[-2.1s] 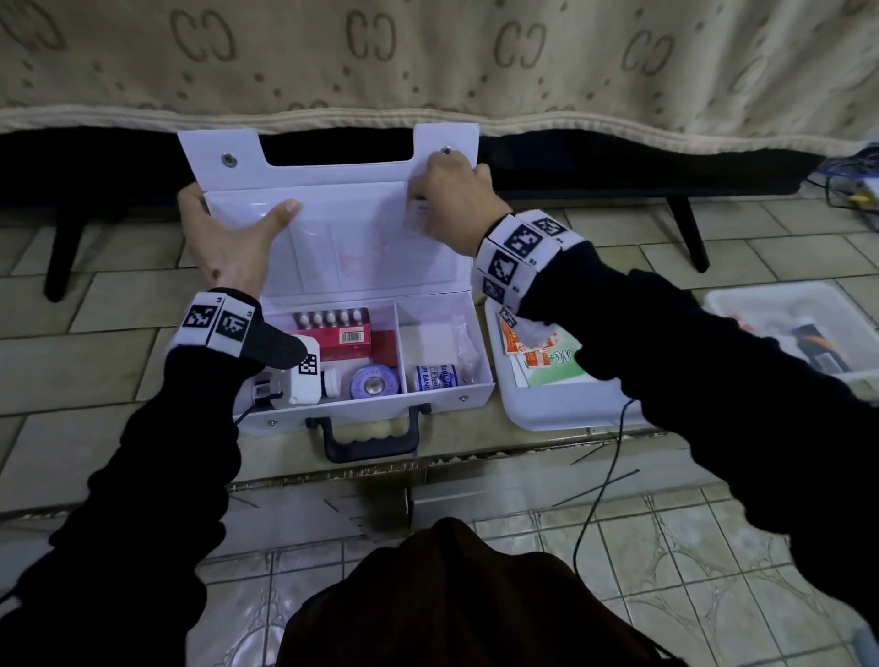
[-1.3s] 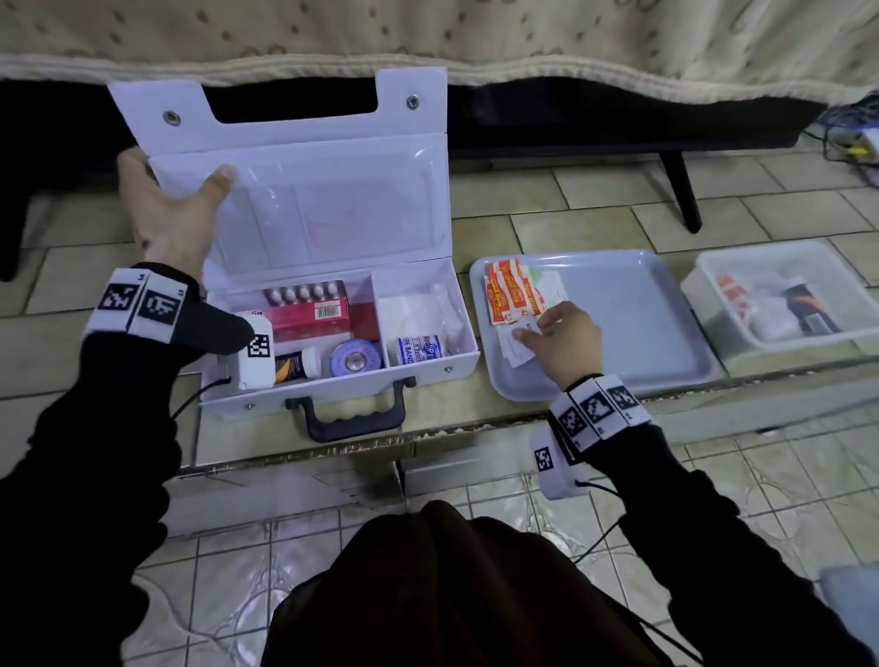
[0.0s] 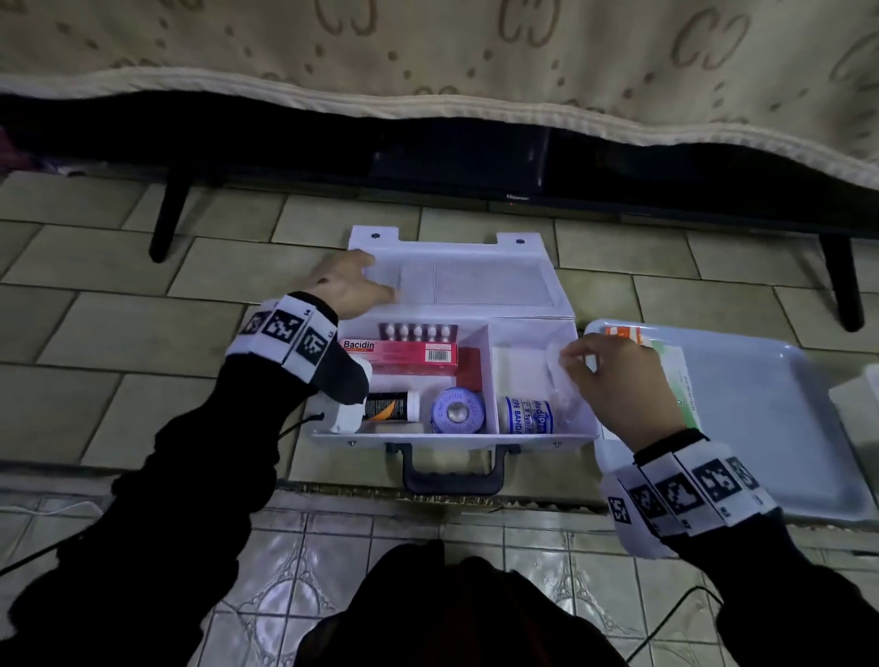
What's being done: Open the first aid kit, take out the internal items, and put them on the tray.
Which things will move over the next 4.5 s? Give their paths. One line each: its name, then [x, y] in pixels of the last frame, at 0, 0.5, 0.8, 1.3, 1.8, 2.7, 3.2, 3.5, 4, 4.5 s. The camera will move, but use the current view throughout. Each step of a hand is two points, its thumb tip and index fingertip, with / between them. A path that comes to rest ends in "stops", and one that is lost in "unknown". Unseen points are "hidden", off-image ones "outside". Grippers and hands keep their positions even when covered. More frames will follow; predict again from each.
red Bacidin box: [401, 356] [390, 357] [406, 353] [411, 317] [754, 369] [783, 400] stops
black and orange tube with white cap: [387, 407] [387, 407] [371, 405] [463, 355] [843, 396] [828, 394] [820, 393] stops
purple tape roll: [457, 411] [457, 411] [457, 411] [457, 411] [457, 411] [457, 411] [457, 411] [457, 411] [455, 415] [582, 336]
left hand: [397, 287]/[370, 252] [382, 339]/[402, 337] [390, 353]/[389, 352] [383, 343]/[401, 327] [801, 389]/[796, 383] [753, 345]/[748, 325] [399, 320]/[405, 308] [401, 385]/[414, 371] [422, 418]/[405, 417] [448, 367]/[435, 368]
right hand: [571, 357]/[562, 361] [429, 383]/[413, 369] [409, 389]/[404, 383] [488, 362]/[496, 344] [842, 422]/[854, 424] [824, 359]/[811, 356] [488, 343]/[466, 325] [461, 376]/[424, 364] [457, 387]/[439, 375] [594, 336]/[589, 307]

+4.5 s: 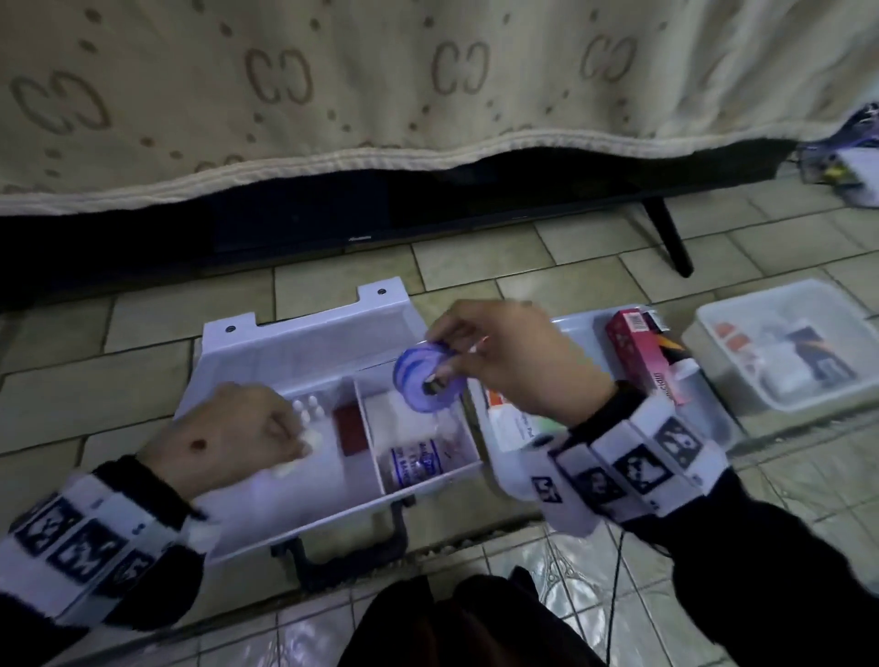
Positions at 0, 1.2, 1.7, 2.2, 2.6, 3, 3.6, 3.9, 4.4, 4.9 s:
purple tape roll: [429, 377] [598, 342] stops
short white gauze roll: [291, 454] [572, 358] stops
blister pack of white oval pills: [308, 410] [308, 410] [308, 410] [298, 411] [282, 415] [263, 417] [583, 417] [575, 424] [587, 428] hidden
small flat dark red packet: [350, 429] [350, 429] [350, 429] [350, 429] [350, 429] [342, 451] [625, 381] [612, 380] stops
left hand: [314, 445]/[301, 450] [566, 316]/[548, 326] [275, 358]/[259, 329] [283, 413]/[282, 376] [266, 415]/[273, 389] [262, 413]/[266, 400] [579, 415]/[572, 387] [567, 415]/[557, 390] [576, 414]/[555, 387] [411, 470]/[399, 427]
right hand: [438, 375]/[427, 346] [574, 319]/[559, 298] [329, 405]/[317, 381] [323, 410]/[333, 398] [323, 409]/[331, 395] [335, 446]/[334, 418] [621, 370]/[622, 361] [620, 355]/[606, 345] [611, 359]/[605, 357] [424, 401]/[437, 379]

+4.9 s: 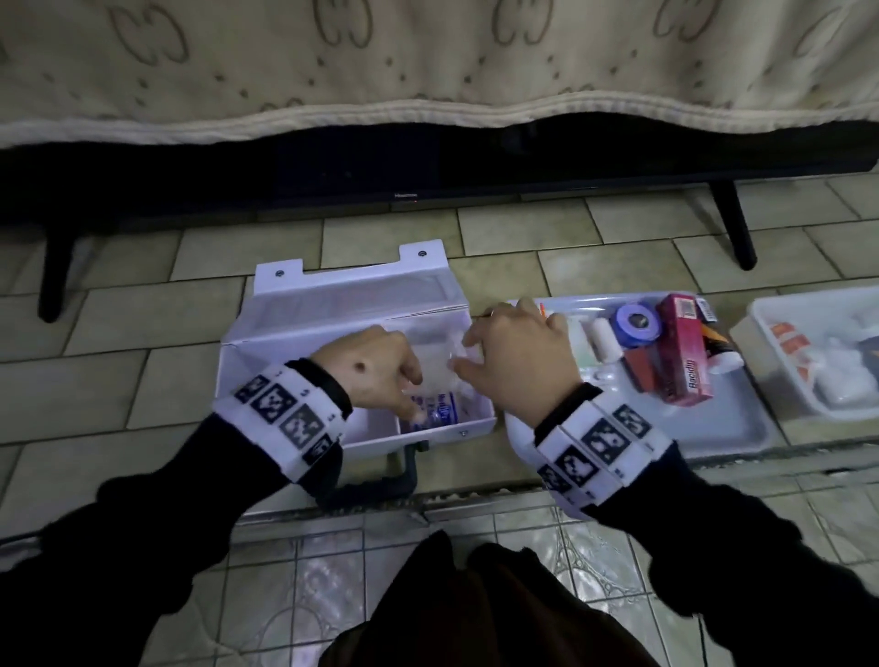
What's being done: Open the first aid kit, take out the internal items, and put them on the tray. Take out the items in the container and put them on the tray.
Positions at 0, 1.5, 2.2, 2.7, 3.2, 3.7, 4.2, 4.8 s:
bandage roll with blue label: [433, 411] [702, 421] hidden hidden [696, 418] stops
clear bag of cotton swabs: [467, 378] [740, 412] [765, 420] stops
flat white gauze pad: [420, 369] [420, 369] [432, 370] [445, 361] [606, 408] [545, 429] [527, 424] [527, 424]
left hand: [426, 416]/[421, 378] [694, 427]/[685, 399] [472, 356]/[466, 323] [424, 360]/[430, 353] [585, 410]/[612, 384] [536, 503]/[556, 449] [746, 403]/[723, 356] [835, 416]/[790, 362]
right hand: [447, 353]/[462, 336] [789, 413]/[777, 404] [654, 331]/[642, 314] [622, 353]/[629, 336] [697, 357]/[694, 334] [742, 367]/[725, 349] [794, 406]/[807, 370] [840, 423]/[809, 401]

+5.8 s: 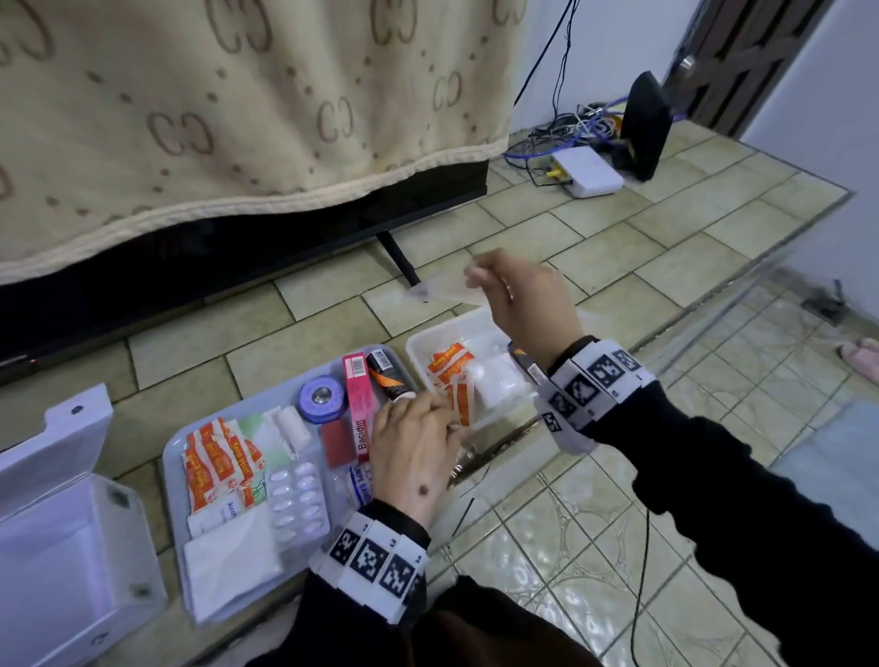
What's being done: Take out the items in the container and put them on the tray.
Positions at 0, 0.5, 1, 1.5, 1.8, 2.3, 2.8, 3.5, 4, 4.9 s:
clear plastic container lid: [474, 292] [548, 241] [573, 282] [572, 273] stops
bag of white cotton wool: [497, 378] [497, 378] [497, 378] [451, 371] [418, 366] [350, 356] [257, 449] [253, 542] hidden hidden
black and orange tube with white cap: [526, 363] [526, 363] [526, 363] [526, 363] [534, 368] [437, 312] [365, 382] [360, 371] stops
left hand: [471, 422]/[463, 410] [476, 415]/[461, 408] [473, 410]/[452, 418] [504, 360]/[499, 342] [501, 360]/[502, 355] [365, 359]/[339, 325] [268, 457]/[239, 418] [251, 554]/[222, 470] [461, 349]/[452, 311] [507, 378]/[498, 335]
right hand: [470, 259]/[471, 266] [587, 240]/[586, 234] [630, 328]/[605, 327] [497, 357]/[490, 337] [510, 355]/[504, 346] [421, 301]/[419, 279] [347, 372]/[366, 347] [448, 281]/[453, 282] [536, 317]/[528, 302] [543, 364]/[524, 318]

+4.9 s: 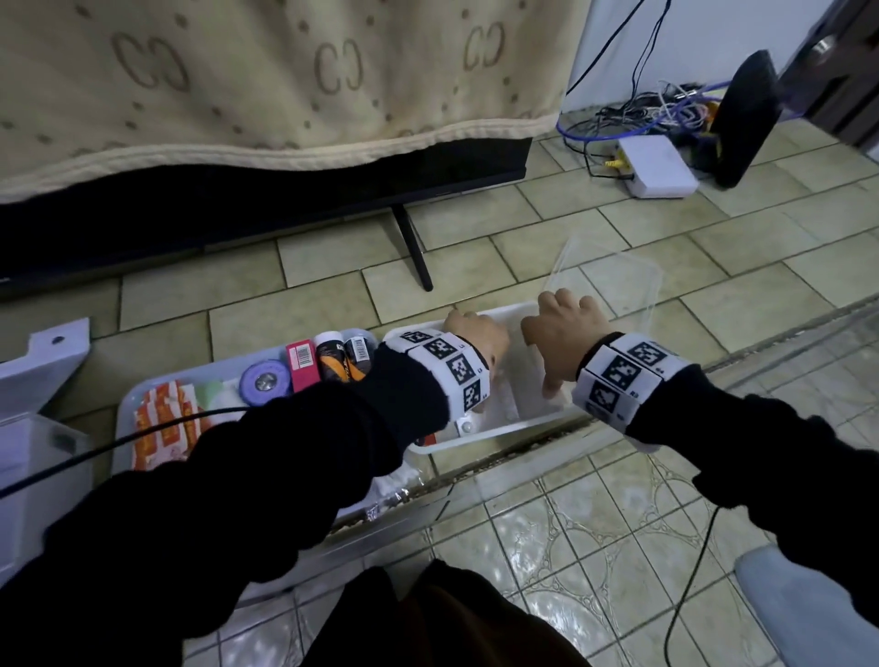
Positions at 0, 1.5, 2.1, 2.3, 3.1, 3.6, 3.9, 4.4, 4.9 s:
silver blister pack of round pills: [500, 392] [196, 421] [220, 413] stops
slim white bandage roll: [538, 374] [237, 460] [267, 472] stops
bunch of orange adhesive plasters: [427, 394] [427, 394] [427, 394] [427, 394] [447, 395] [444, 395] [443, 396] [450, 395] [457, 394]
left hand: [490, 398]/[494, 346] [209, 368]/[209, 372] [211, 382]/[210, 353] [203, 347]/[202, 326] [439, 419]/[418, 376] [442, 395]/[422, 376] [439, 393]/[424, 372] [438, 393]/[426, 368] [450, 372]/[436, 370]
right hand: [538, 390]/[529, 332] [246, 405]/[253, 399] [452, 315]/[448, 308] [485, 337]/[481, 323] [458, 372]/[459, 355] [452, 365]/[454, 352] [456, 359]/[463, 350] [475, 368]/[469, 353] [471, 400]/[483, 371]

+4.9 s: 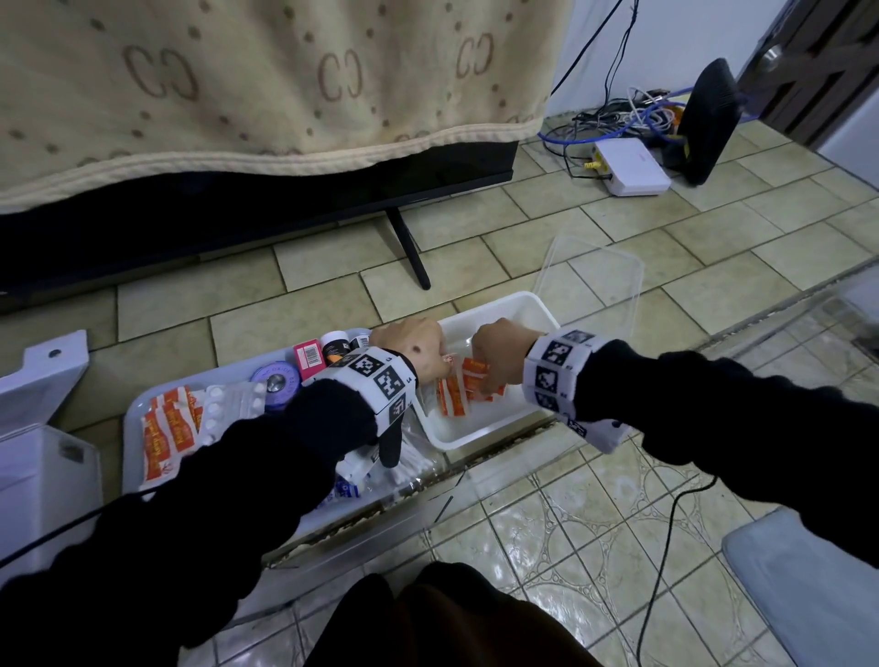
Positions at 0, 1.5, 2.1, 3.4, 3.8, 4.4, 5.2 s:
clear plastic container lid: [588, 286] [588, 286] [588, 286] [588, 286] [588, 286] [591, 285] [496, 276]
bunch of orange adhesive plasters: [464, 384] [454, 327] [190, 361] [199, 420] stops
left hand: [455, 364]/[441, 363] [417, 305]/[410, 316] [108, 388]/[98, 400] [226, 360]/[232, 340] [408, 341]/[400, 333] [397, 357]/[388, 361] [415, 279]/[418, 266]
right hand: [476, 390]/[485, 363] [459, 358]/[453, 348] [221, 375]/[229, 364] [346, 311]/[350, 293] [584, 308]/[604, 307] [599, 316]/[631, 307] [576, 209]/[576, 215]

